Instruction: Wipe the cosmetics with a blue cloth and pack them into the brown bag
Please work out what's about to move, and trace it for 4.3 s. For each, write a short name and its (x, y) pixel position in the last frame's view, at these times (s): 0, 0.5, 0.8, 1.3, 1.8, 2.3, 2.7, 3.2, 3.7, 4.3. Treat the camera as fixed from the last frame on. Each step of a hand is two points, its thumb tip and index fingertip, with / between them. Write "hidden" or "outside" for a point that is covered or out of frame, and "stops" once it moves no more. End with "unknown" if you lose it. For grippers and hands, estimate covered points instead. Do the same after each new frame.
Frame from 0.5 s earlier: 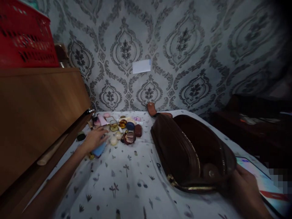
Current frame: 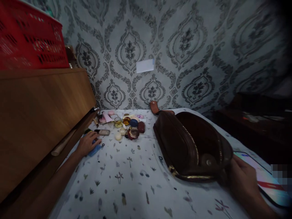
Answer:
blue cloth: (95, 148) (90, 141) (115, 142) (129, 151) (128, 143) (129, 145) (127, 141) (119, 150) (124, 146) (133, 152)
round red jar with gold lid: (133, 133) (133, 133) (133, 133) (133, 135) (134, 149) (135, 146) (135, 143) (142, 141) (137, 145) (139, 149)
left hand: (99, 138)/(99, 136) (91, 127)/(93, 124) (117, 128)/(118, 127) (129, 148)/(128, 148) (131, 144)/(132, 139) (137, 150)/(134, 138) (134, 147)/(128, 133) (122, 135)/(120, 141) (123, 136)/(122, 137) (133, 147)/(135, 140)
right hand: (219, 153)/(222, 160) (243, 179)/(229, 179) (140, 151)/(138, 144) (130, 139)/(135, 131) (127, 156)/(134, 139) (136, 144)/(135, 143) (138, 143)/(138, 139) (147, 136)/(141, 137) (140, 143)/(139, 140) (133, 152)/(133, 141)

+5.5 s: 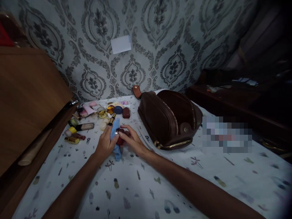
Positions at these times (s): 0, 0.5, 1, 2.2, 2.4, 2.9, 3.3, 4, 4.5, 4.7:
blue cloth: (115, 139) (114, 139) (115, 139) (115, 136) (119, 134) (113, 138) (117, 135) (114, 139) (112, 140) (112, 140)
round red jar with gold lid: (120, 137) (119, 135) (120, 139) (122, 132) (126, 133) (121, 134) (123, 136) (119, 135) (118, 137) (117, 137)
left hand: (117, 133)/(117, 130) (115, 129)/(116, 130) (117, 135)/(119, 129) (114, 129)/(117, 125) (122, 136)/(123, 128) (113, 130)/(112, 136) (117, 135)/(121, 127) (113, 133)/(117, 127) (112, 131)/(114, 131) (112, 132)/(116, 129)
right hand: (119, 133)/(119, 128) (117, 136)/(118, 131) (122, 128)/(117, 142) (121, 132)/(119, 128) (123, 128)/(121, 129) (124, 125)/(118, 129) (124, 126)/(122, 129) (122, 130)/(120, 132) (120, 133)/(118, 132) (120, 132)/(119, 134)

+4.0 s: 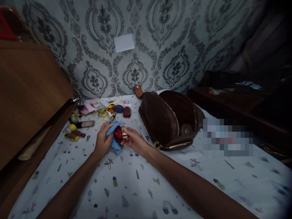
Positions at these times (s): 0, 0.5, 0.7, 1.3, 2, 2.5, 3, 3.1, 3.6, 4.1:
blue cloth: (114, 137) (112, 138) (112, 138) (113, 142) (115, 144) (114, 144) (115, 145) (116, 146) (118, 141) (115, 143)
round red jar with gold lid: (120, 133) (118, 136) (118, 136) (118, 133) (119, 133) (119, 133) (122, 132) (123, 132) (126, 133) (123, 131)
left hand: (113, 131)/(117, 126) (112, 130)/(114, 129) (112, 130)/(116, 127) (115, 130)/(114, 127) (117, 131)/(116, 128) (117, 132)/(117, 125) (117, 131)/(119, 125) (118, 133)/(121, 126) (120, 135)/(124, 127) (116, 131)/(118, 124)
right hand: (122, 128)/(121, 131) (121, 132)/(119, 131) (121, 131)/(119, 132) (120, 132)/(120, 129) (121, 131)/(122, 125) (122, 129)/(122, 128) (120, 130)/(124, 130) (121, 129)/(125, 129) (127, 123)/(127, 127) (119, 132)/(123, 130)

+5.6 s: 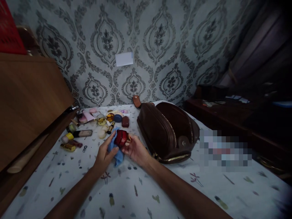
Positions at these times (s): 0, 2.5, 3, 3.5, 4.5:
blue cloth: (116, 151) (104, 158) (103, 151) (102, 142) (102, 142)
round red jar with gold lid: (122, 139) (124, 139) (129, 134) (189, 109) (154, 118)
left hand: (117, 145)/(115, 131) (121, 142)/(117, 146) unknown
right hand: (127, 134)/(122, 136) (119, 147)/(125, 133) (119, 143)/(128, 127) (185, 113)/(186, 103) (150, 122)/(155, 117)

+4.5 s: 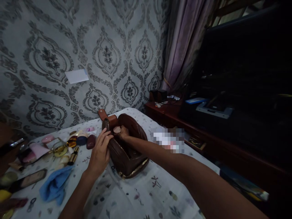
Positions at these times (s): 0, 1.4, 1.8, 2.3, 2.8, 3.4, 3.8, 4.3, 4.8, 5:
blue cloth: (56, 184) (56, 184) (56, 184) (56, 184) (56, 184) (56, 184) (57, 181) (51, 188) (39, 211) (55, 194)
flat maroon bottle with white cap: (91, 142) (91, 142) (91, 142) (91, 142) (91, 142) (90, 151) (89, 152) (90, 157) (83, 173) (80, 177)
left hand: (105, 147)/(115, 136) (105, 146)/(115, 136) (102, 150)/(102, 133) (97, 145)/(89, 142) (94, 144)/(89, 141) (92, 158)/(88, 152) (53, 194)/(62, 175) (54, 190)/(59, 176) (37, 186)/(41, 182) (48, 180)/(55, 174)
right hand: (114, 136)/(117, 130) (112, 132)/(114, 129) (124, 140)/(118, 137) unknown

